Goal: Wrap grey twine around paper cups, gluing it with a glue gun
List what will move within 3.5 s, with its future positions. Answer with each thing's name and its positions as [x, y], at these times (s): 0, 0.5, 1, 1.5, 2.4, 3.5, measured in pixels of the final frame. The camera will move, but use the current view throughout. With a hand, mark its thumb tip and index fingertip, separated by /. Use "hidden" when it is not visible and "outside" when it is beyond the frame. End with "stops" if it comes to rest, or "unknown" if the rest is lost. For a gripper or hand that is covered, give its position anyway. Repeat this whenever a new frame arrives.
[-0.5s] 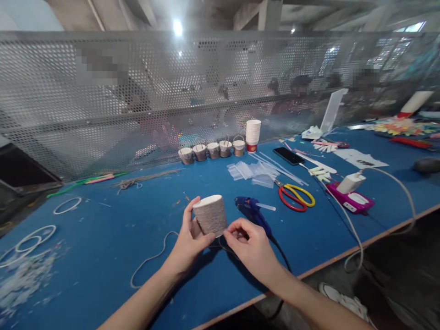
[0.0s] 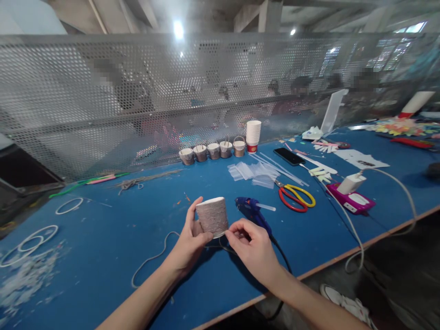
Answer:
grey twine strand: [225, 237] [224, 238] [223, 239] [222, 241] [222, 241] [220, 258]
right hand: [229, 231]/[231, 241] [229, 233]/[231, 242] [228, 236]/[230, 246] [227, 237]/[229, 246] [228, 238]/[230, 246] [266, 219]/[265, 214]

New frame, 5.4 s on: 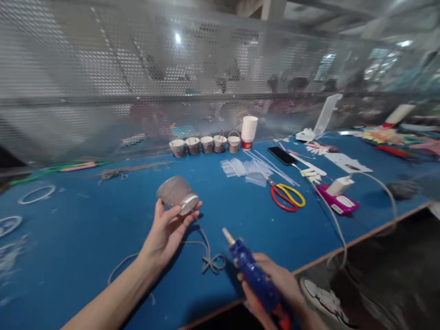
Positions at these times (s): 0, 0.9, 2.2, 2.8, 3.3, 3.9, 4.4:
twine-wrapped paper cup: [177, 194] [188, 205] stops
blue hot glue gun: [254, 275] [235, 250] [239, 247] [242, 242] [240, 248] [239, 248] [242, 246]
left hand: [187, 206]/[174, 194] [195, 221]/[173, 192] [192, 224]/[176, 191] stops
right hand: [240, 279]/[237, 272] [225, 255]/[231, 266] [226, 254]/[229, 259] [228, 248]/[235, 270] [226, 253]/[233, 274] [225, 255]/[230, 269] [227, 252]/[234, 269]

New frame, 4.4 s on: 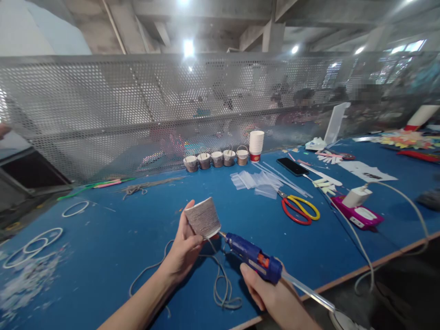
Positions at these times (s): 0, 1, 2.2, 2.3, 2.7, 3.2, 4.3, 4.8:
blue hot glue gun: [254, 258] hidden [240, 210] stops
grey twine strand: [221, 278] [221, 278] [218, 237] stops

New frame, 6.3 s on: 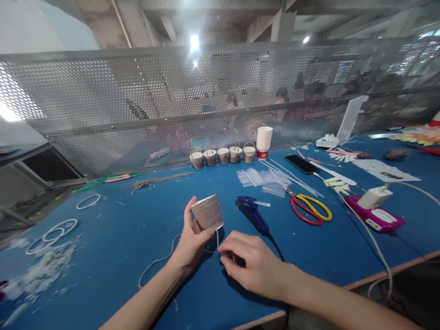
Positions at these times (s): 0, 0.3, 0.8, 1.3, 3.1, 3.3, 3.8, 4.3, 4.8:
twine-wrapped paper cup: [208, 214] [205, 212] [206, 210] [204, 210] stops
blue hot glue gun: [252, 212] [252, 212] [250, 205] [253, 214] [248, 208] [253, 215] [248, 209] [248, 225] [246, 228]
grey twine strand: [219, 246] [239, 256] stops
left hand: [217, 226]/[196, 198] [213, 223]/[195, 197] [213, 224]/[195, 197] [212, 222]/[192, 196] [208, 218]/[188, 195] [209, 219]/[189, 196] [208, 218]/[188, 196] [210, 218]/[188, 198] [212, 219]/[188, 198]
right hand: [225, 257]/[218, 261] [256, 277]/[252, 278] [247, 212]/[250, 212] [249, 223]/[252, 233] [248, 217]/[247, 216] [282, 209]/[271, 189] [248, 221]/[246, 218] [241, 232]/[246, 237] [241, 234]/[249, 241]

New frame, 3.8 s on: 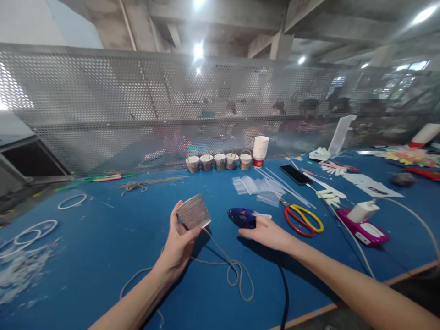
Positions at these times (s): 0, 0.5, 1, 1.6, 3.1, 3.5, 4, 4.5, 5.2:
blue hot glue gun: [243, 218] [242, 235] [240, 238] [240, 239] [240, 247] [243, 241] stops
left hand: [202, 226]/[183, 201] [205, 226]/[182, 203] [206, 227]/[182, 203] [204, 228]/[185, 202] [201, 224]/[186, 205] [197, 224]/[188, 204] [196, 226]/[189, 203] [198, 224]/[190, 206] [196, 224]/[191, 207]
right hand: [243, 230]/[240, 227] [235, 242]/[240, 248] [235, 244]/[243, 252] [235, 244]/[244, 252] [234, 252]/[242, 261] [237, 247]/[246, 256] stops

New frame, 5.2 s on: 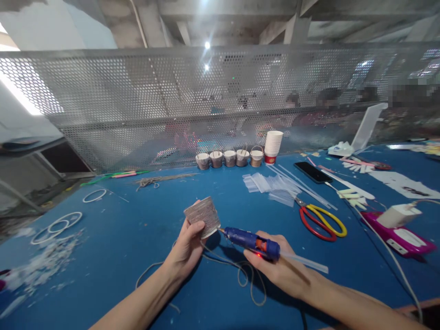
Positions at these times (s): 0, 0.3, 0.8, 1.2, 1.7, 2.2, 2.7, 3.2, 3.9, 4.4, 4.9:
twine-wrapped paper cup: [202, 217] [202, 216] [202, 217] [201, 217] [201, 217] [202, 213] [207, 215] [209, 214] [214, 217] stops
blue hot glue gun: [253, 243] [254, 240] [253, 241] [253, 241] [253, 242] [252, 219] [248, 226] stops
grey twine strand: [241, 270] [241, 270] [241, 270] [241, 270] [241, 270] [241, 270] [241, 270] [216, 243] [223, 239] stops
left hand: [205, 221]/[200, 203] [204, 221]/[202, 203] [204, 222]/[201, 202] [200, 224]/[204, 204] [200, 224]/[205, 204] [208, 217]/[191, 199] [206, 221]/[196, 203] [213, 220]/[198, 205] [222, 236]/[205, 205] stops
right hand: [247, 247]/[257, 258] [248, 247]/[259, 259] [249, 247]/[259, 259] [247, 246]/[259, 256] [247, 248]/[259, 259] [248, 222]/[248, 226] [249, 264]/[249, 253] [216, 246]/[219, 245] [224, 233]/[229, 240] stops

